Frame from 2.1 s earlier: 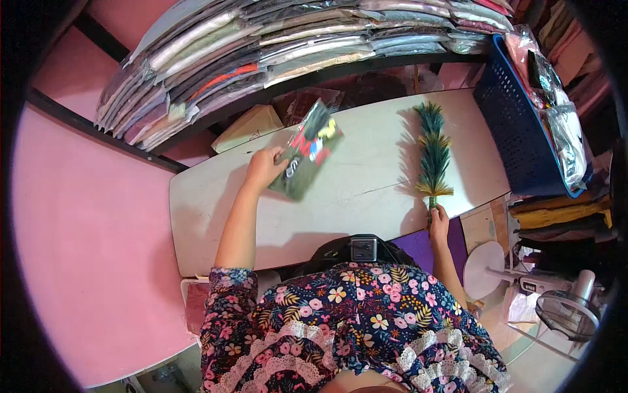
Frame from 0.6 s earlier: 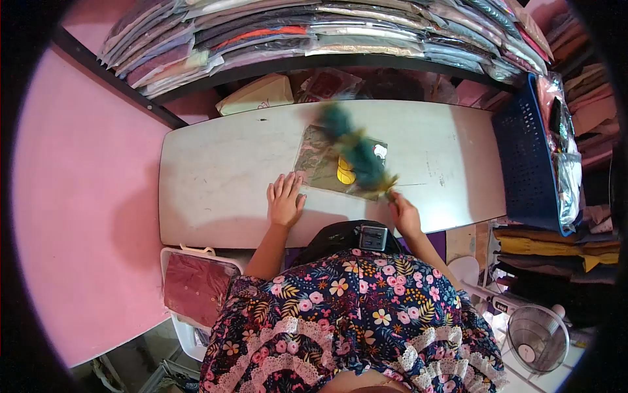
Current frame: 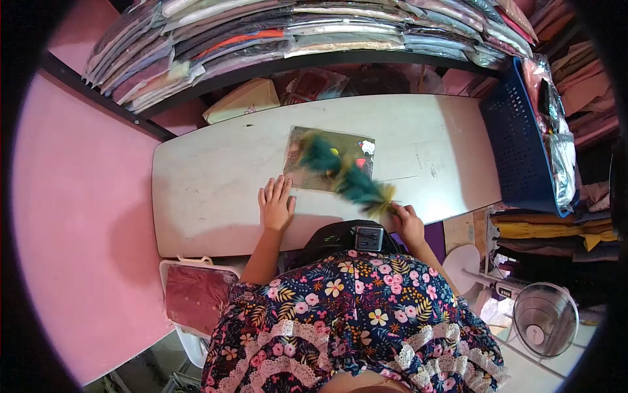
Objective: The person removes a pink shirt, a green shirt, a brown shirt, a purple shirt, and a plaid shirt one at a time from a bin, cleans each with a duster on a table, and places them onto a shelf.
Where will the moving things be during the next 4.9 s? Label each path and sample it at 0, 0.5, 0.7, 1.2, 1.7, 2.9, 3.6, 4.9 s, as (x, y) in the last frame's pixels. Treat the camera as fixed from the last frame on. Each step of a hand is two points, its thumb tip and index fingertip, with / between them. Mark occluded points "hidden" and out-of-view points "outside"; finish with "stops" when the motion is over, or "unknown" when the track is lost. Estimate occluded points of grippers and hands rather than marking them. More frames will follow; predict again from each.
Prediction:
packaged dark green Mickey Mouse shirt: (330, 160) (330, 160) (335, 165) (345, 166) (354, 165) outside outside hidden
green and yellow feather duster: (348, 177) (357, 157) (364, 144) (404, 145) (411, 140) stops
left hand: (292, 198)/(288, 180) (294, 197)/(291, 181) (303, 205)/(303, 194) (301, 200)/(299, 190) (327, 196)/(324, 197) unknown
right hand: (395, 217)/(393, 204) (395, 206)/(395, 193) (392, 199)/(393, 187) (417, 198)/(424, 184) (341, 216)/(339, 188) unknown

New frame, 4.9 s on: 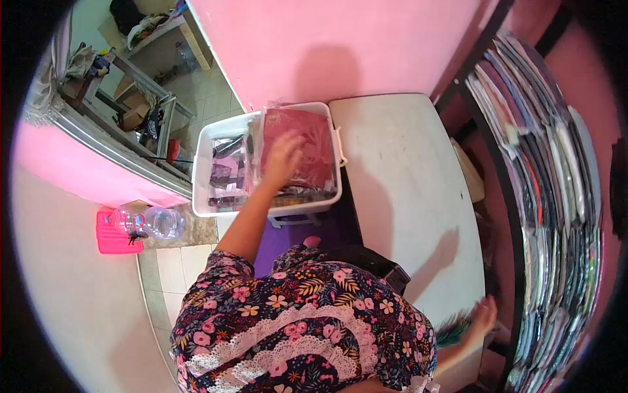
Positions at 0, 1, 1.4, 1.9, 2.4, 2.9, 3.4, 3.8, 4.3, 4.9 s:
green and yellow feather duster: (449, 332) (449, 332) (449, 332) (449, 332) (410, 241) (419, 215) (325, 173) (319, 176) (375, 166) (372, 186)
packaged brown shirt: hidden (227, 123) (203, 78) (288, 78) (337, 119) (332, 134) (340, 136) stops
left hand: (300, 153)/(303, 140) (263, 133)/(261, 139) (235, 101)/(239, 96) (253, 67)/(280, 65) (299, 123)/(307, 128) (301, 169)/(303, 161) (273, 149)/(276, 142) (290, 146)/(290, 133) (310, 169)/(312, 149) (312, 172)/(314, 153)
right hand: (484, 306)/(490, 297) (401, 230)/(416, 224) (401, 231)/(416, 224) (395, 219)/(409, 210) (381, 265)/(405, 265) (389, 245)/(394, 240) (340, 218)/(344, 211) (340, 214)/(344, 206) (368, 206)/(374, 201) (376, 230)/(382, 225)

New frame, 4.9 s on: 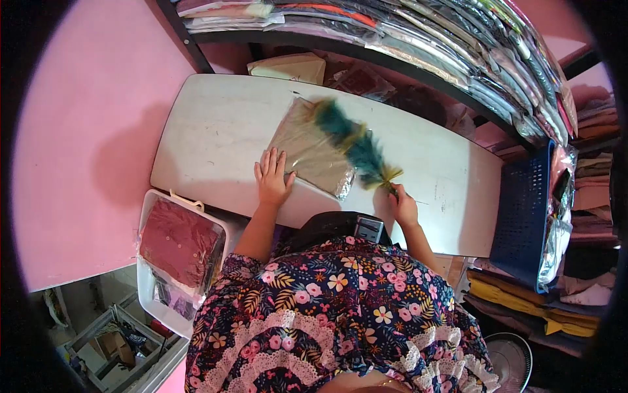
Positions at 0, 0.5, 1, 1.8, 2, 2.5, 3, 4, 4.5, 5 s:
green and yellow feather duster: (356, 146) (425, 150) (437, 153) (434, 152) (427, 152) (348, 151) (317, 182) (363, 128) (369, 133) (350, 166)
packaged brown shirt: (316, 147) (325, 146) (309, 142) (341, 141) stops
left hand: (293, 174)/(284, 153) (288, 167)/(281, 149) (340, 161)/(332, 142) (309, 195)/(309, 192) (284, 177)/(284, 174) (290, 172)/(289, 172) (284, 165)/(275, 149) (314, 185)/(314, 161) stops
right hand: (390, 196)/(392, 187) (419, 196)/(424, 191) (417, 199)/(422, 195) (420, 199)/(425, 194) (417, 198)/(420, 193) (375, 202)/(376, 192) (364, 207)/(360, 195) (379, 179)/(382, 168) (389, 193)/(392, 182) (388, 213)/(389, 202)

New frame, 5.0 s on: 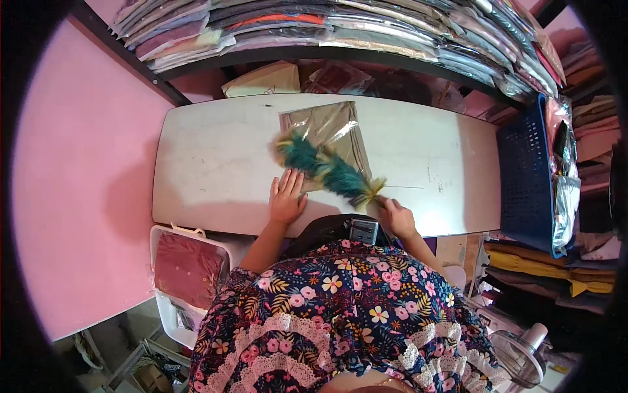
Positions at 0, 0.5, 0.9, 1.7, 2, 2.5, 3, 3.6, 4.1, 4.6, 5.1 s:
green and yellow feather duster: (331, 171) (368, 142) (364, 129) (286, 192) (286, 170) (319, 125) (351, 125) (290, 182) (315, 122) (317, 137) (342, 127)
packaged brown shirt: (324, 146) (302, 145) (301, 144) (297, 142) (297, 142) (297, 142) (297, 142) (297, 142) (297, 142) (300, 147) (300, 148)
left hand: (304, 196)/(301, 173) (241, 164)/(235, 147) (313, 202)/(313, 190) (265, 198)/(249, 183) (274, 198)/(268, 180) (274, 196)/(270, 179) (272, 196)/(269, 180) (266, 198)/(257, 182) (272, 196)/(266, 180) (284, 221)/(282, 207) (258, 185)/(250, 175)
right hand: (383, 210)/(382, 199) (388, 201)/(391, 190) (382, 182)/(384, 172) (346, 204)/(339, 192) (344, 188)/(341, 176) (354, 166)/(356, 156) (374, 176)/(376, 165) (348, 202)/(342, 190) (351, 162)/(352, 152) (359, 180)/(358, 168) (371, 175)/(375, 165)

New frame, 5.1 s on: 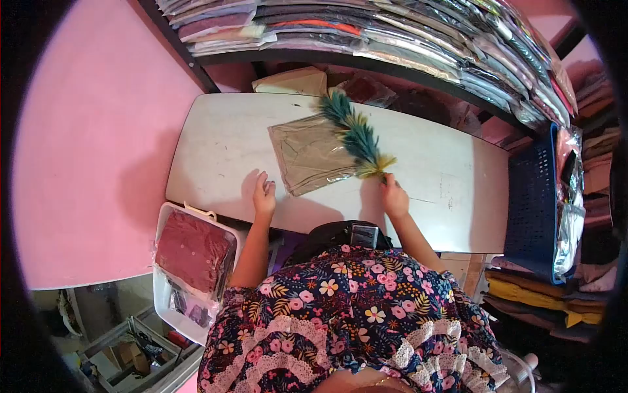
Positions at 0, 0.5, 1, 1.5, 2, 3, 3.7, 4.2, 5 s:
green and yellow feather duster: (358, 138) (417, 155) (435, 158) (330, 173) (306, 177) (362, 150) (341, 168) (304, 192) (360, 130)
packaged brown shirt: (316, 152) (320, 146) (306, 139) (318, 159) stops
left hand: (271, 182)/(264, 172) (290, 154)/(291, 152) (327, 147)/(321, 137) (273, 182)/(273, 173) (254, 180)/(248, 169) (301, 198)/(296, 178) (299, 196)/(288, 175) (294, 200)/(278, 180) (303, 204)/(301, 182)
right hand: (381, 188)/(385, 178) (417, 203)/(422, 198) (422, 210)/(420, 206) (371, 220)/(371, 206) (357, 206)/(355, 194) (388, 198)/(391, 188) (379, 219)/(380, 206) (361, 217)/(355, 204) (385, 184)/(387, 171)

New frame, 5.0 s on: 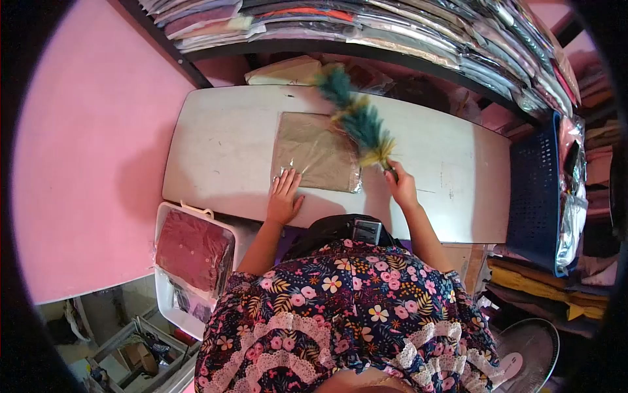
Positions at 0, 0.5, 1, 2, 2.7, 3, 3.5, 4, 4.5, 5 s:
green and yellow feather duster: (359, 119) (408, 140) (434, 141) (322, 178) (357, 145) (359, 138) (362, 125) (355, 128) (317, 157) (336, 165)
packaged brown shirt: (316, 151) (313, 152) (347, 128) (342, 144) (346, 146) (337, 142) stops
left hand: (302, 197)/(300, 174) (333, 185)/(344, 172) (289, 118)/(295, 114) (295, 176)/(276, 155) (337, 199)/(341, 196) (284, 173)/(291, 166) (284, 178)/(280, 162) unknown
right hand: (386, 173)/(388, 160) (414, 194)/(417, 185) (426, 200)/(429, 192) (371, 211)/(366, 197) (394, 196)/(395, 183) (393, 195)/(394, 181) (380, 183)/(382, 171) (375, 185)/(377, 173) (365, 194)/(363, 179) (383, 211)/(382, 199)

